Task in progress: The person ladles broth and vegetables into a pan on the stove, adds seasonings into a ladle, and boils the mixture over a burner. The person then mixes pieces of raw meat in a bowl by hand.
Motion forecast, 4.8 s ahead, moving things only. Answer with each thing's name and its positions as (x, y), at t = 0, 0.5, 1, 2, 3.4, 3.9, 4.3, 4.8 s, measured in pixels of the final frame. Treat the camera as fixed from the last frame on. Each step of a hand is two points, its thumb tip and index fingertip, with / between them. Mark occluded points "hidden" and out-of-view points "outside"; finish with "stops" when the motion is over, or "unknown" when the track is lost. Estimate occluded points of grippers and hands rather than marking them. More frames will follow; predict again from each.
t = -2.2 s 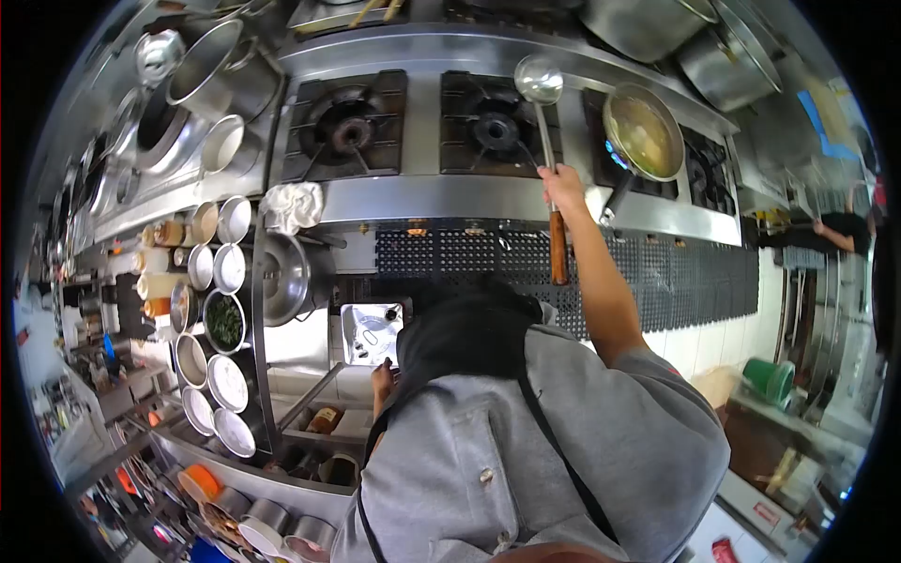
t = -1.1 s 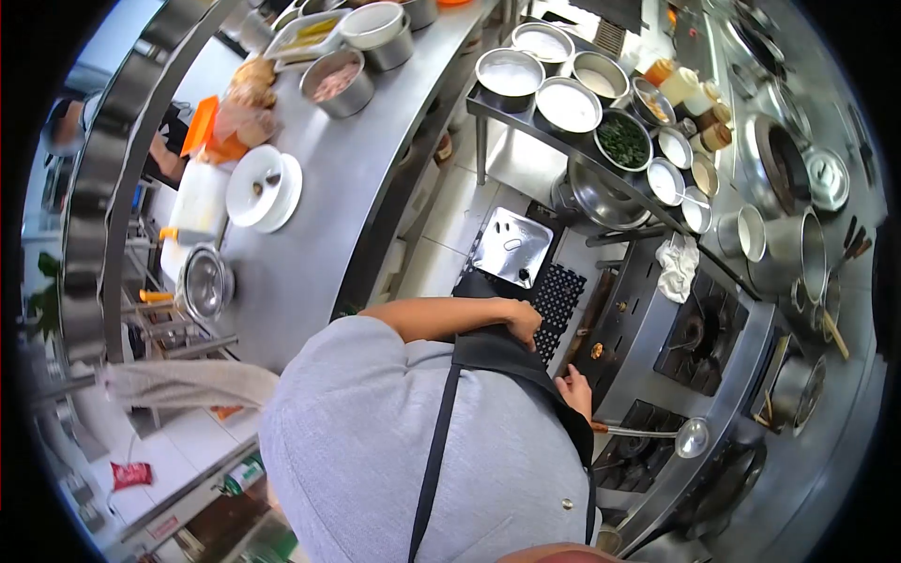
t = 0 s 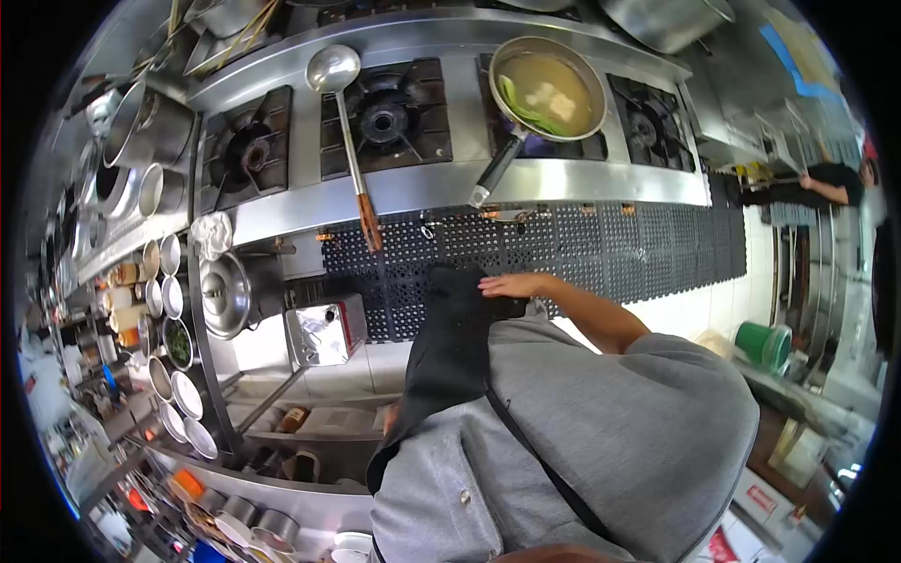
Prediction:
long steel ladle with wooden handle: (349, 148) (349, 148) (356, 144) (640, 163) (656, 150) (656, 144) (654, 145) (660, 159)
left hand: (396, 394)/(397, 394) (386, 337)/(389, 341) (390, 204)/(388, 214) (546, 207)/(537, 203) (543, 186)/(534, 181) (557, 183)/(547, 179) stops
right hand: (489, 295)/(482, 293) (554, 320)/(555, 318) (582, 302)/(580, 300) (648, 205)/(650, 191) (673, 198)/(659, 187) (674, 195)/(663, 187) (675, 196)/(663, 186) (684, 196)/(668, 189)

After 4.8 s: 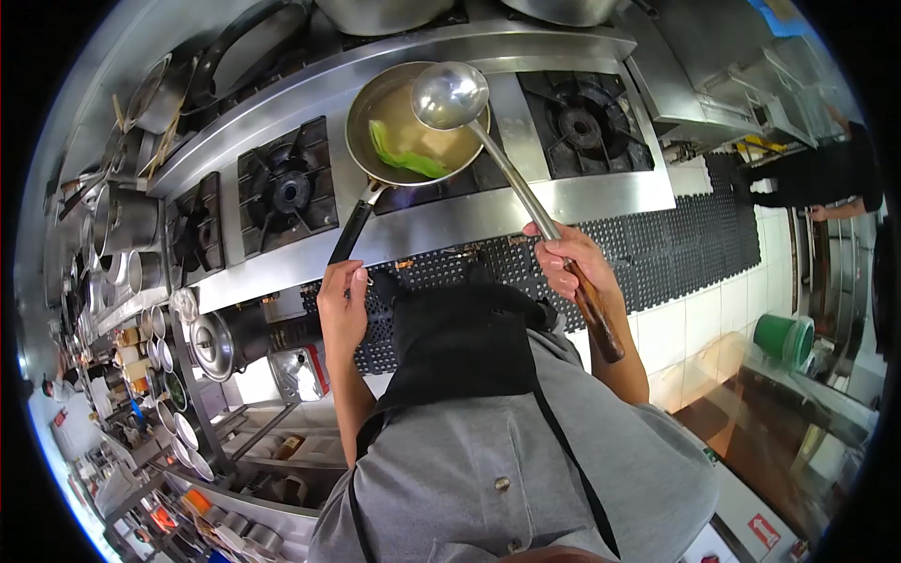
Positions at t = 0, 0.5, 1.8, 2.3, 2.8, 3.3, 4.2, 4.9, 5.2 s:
long steel ladle with wooden handle: (521, 190) (590, 243) (544, 191) (162, 297) (104, 313) (107, 305) (498, 187) (491, 209) (491, 202)
left hand: (362, 272)/(360, 265) (438, 244)/(438, 237) (333, 298)/(333, 289) (237, 394)/(244, 391) (231, 449)/(241, 445) (223, 423)/(233, 420) (321, 301)/(323, 294) (322, 309)/(328, 307) unknown
right hand: (551, 242)/(530, 233) (597, 311)/(583, 293) (578, 300)/(565, 271) (173, 287)/(175, 300) (110, 318)/(113, 316) (121, 305)/(121, 305) (513, 246)/(515, 228) (515, 276)/(519, 243) (513, 266)/(517, 234)

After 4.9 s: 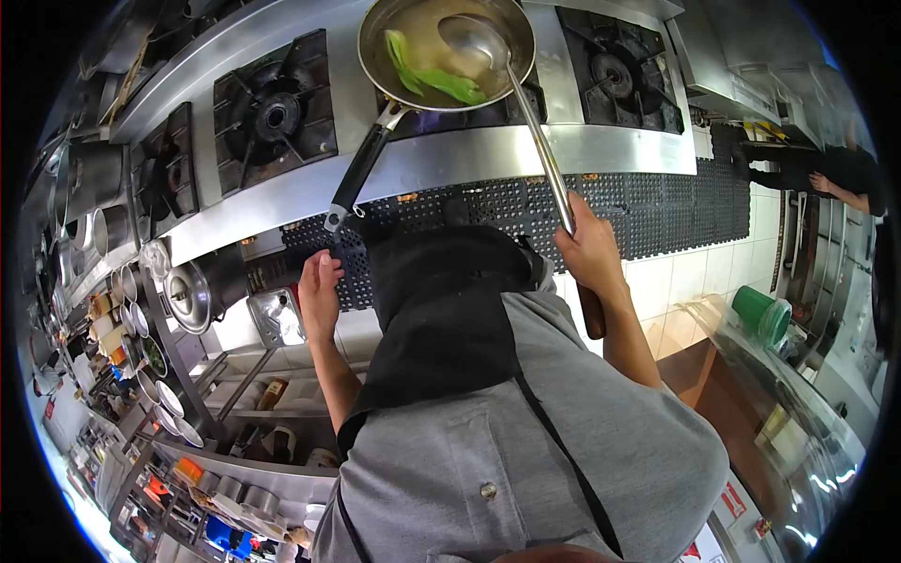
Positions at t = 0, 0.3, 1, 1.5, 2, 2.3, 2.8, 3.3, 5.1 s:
long steel ladle with wooden handle: (543, 151) (543, 143) (568, 125) (586, 118) (585, 96) (578, 87) (571, 80) (579, 67) (505, 110)
right hand: (564, 230)/(570, 194) (561, 218)/(567, 182) (580, 204)/(591, 167) (621, 192)/(623, 150) (641, 164)/(630, 123) (635, 151)/(622, 111) (622, 138)/(609, 94) (640, 123)/(620, 77) (526, 176)/(534, 127)

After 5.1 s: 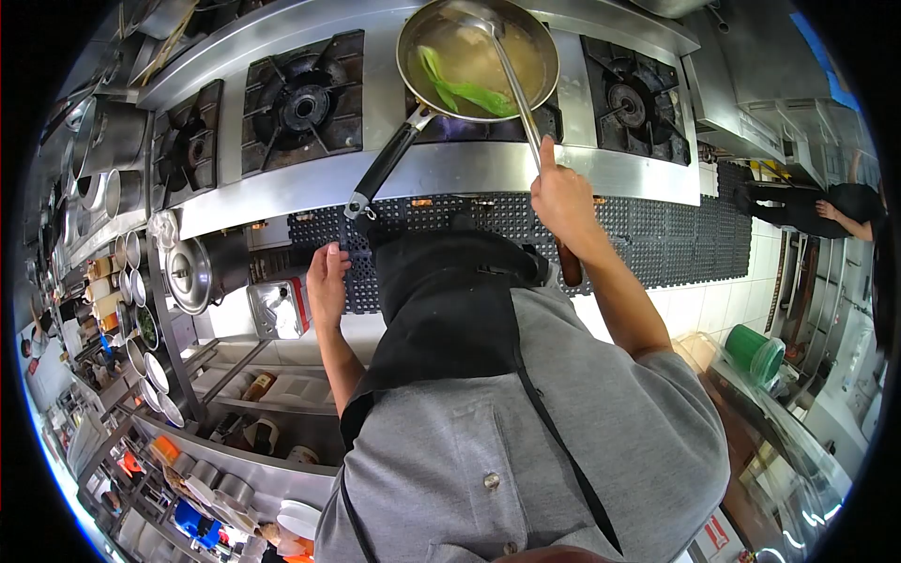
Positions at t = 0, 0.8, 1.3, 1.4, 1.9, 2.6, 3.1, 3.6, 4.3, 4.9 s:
long steel ladle with wooden handle: (528, 124) (537, 120) (536, 119) (535, 121) (524, 117) (477, 69) (431, 56) (422, 60) (546, 116) (563, 155)
left hand: (332, 247)/(339, 245) (329, 248)/(336, 247) (331, 243)/(339, 243) (330, 245)/(337, 243) (332, 247)/(340, 248) (320, 252)/(330, 252) (281, 245)/(294, 247) (285, 242)/(297, 242) (289, 232)/(299, 236) (306, 255)/(315, 256)
right hand: (541, 186)/(552, 142) (544, 186)/(560, 144) (544, 176)/(555, 141) (541, 176)/(550, 141) (528, 147)/(518, 133) (479, 63)/(489, 77) (429, 47)/(446, 59) (419, 60)/(442, 77) (565, 165)/(562, 123) (611, 243)/(592, 172)

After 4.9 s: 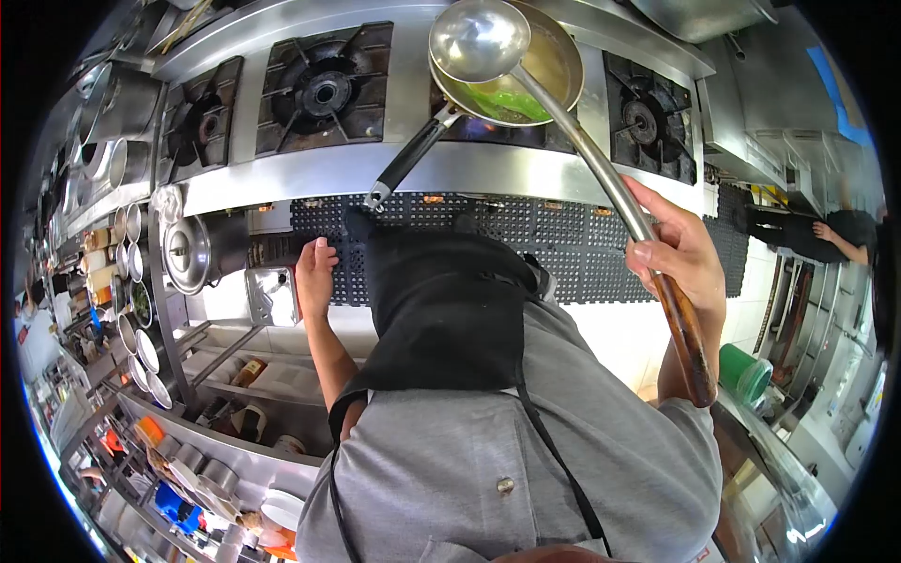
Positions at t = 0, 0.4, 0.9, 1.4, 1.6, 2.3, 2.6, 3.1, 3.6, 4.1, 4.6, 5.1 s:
long steel ladle with wooden handle: (598, 166) (386, 142) (88, 183) (60, 174) (94, 159) (564, 185) (599, 170) (581, 146) (563, 137) (542, 126) (525, 142) (525, 142)
left hand: (321, 240)/(328, 242) (261, 253)/(271, 253) (204, 328)/(214, 325) (213, 331)/(225, 328) (195, 293)/(207, 294) (348, 194)/(349, 192) (332, 272)/(328, 274) (371, 305)/(374, 312) (374, 308)/(373, 311) (359, 271)/(362, 279) (378, 287)/(373, 276) (380, 269)/(375, 280)
right hand: (638, 250)/(620, 184) (437, 229)/(440, 152) (77, 217)/(80, 196) (60, 202)/(59, 192) (95, 192)/(95, 175) (534, 256)/(555, 210) (581, 234)/(599, 198) (580, 202)/(594, 169) (571, 202)/(583, 171) (547, 198)/(560, 163) (573, 204)/(576, 209) (561, 246)/(563, 251)

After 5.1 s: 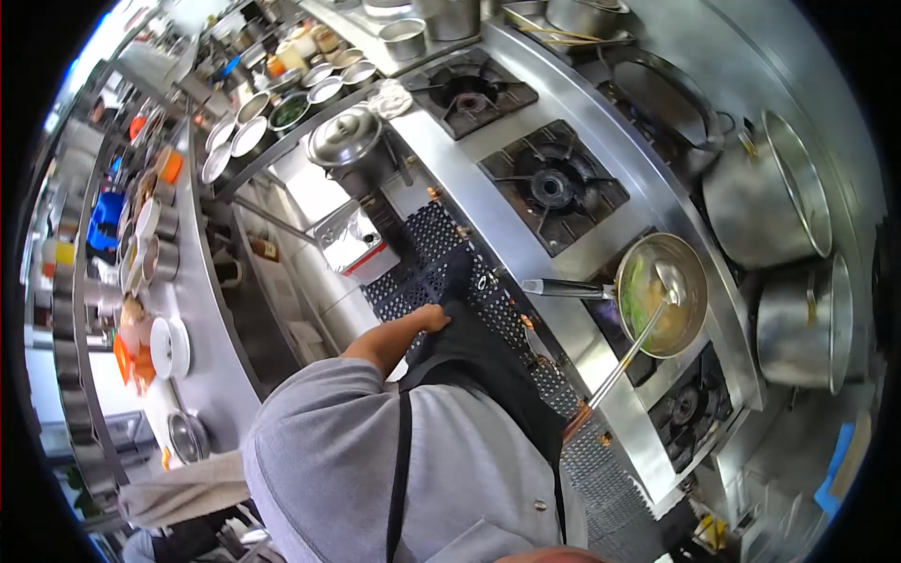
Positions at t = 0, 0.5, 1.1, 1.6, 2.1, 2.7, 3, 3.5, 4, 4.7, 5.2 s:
left hand: (451, 320)/(436, 321) (446, 320)/(433, 322) (459, 317)/(444, 331) (449, 313)/(443, 311) (391, 293)/(389, 297) (348, 299)/(347, 307) (346, 309)/(349, 313) (341, 311)/(348, 310) (343, 308)/(348, 309) (343, 300)/(341, 307) (315, 261)/(314, 261)
right hand: (563, 433)/(560, 438) (569, 417)/(566, 422) (570, 405)/(569, 410) (566, 403)/(565, 408) (527, 362)/(529, 367) (474, 316)/(478, 320) (465, 314)/(469, 317) (460, 316)/(464, 318) (454, 323)/(458, 325) (453, 331)/(456, 331) (442, 295)/(443, 293)

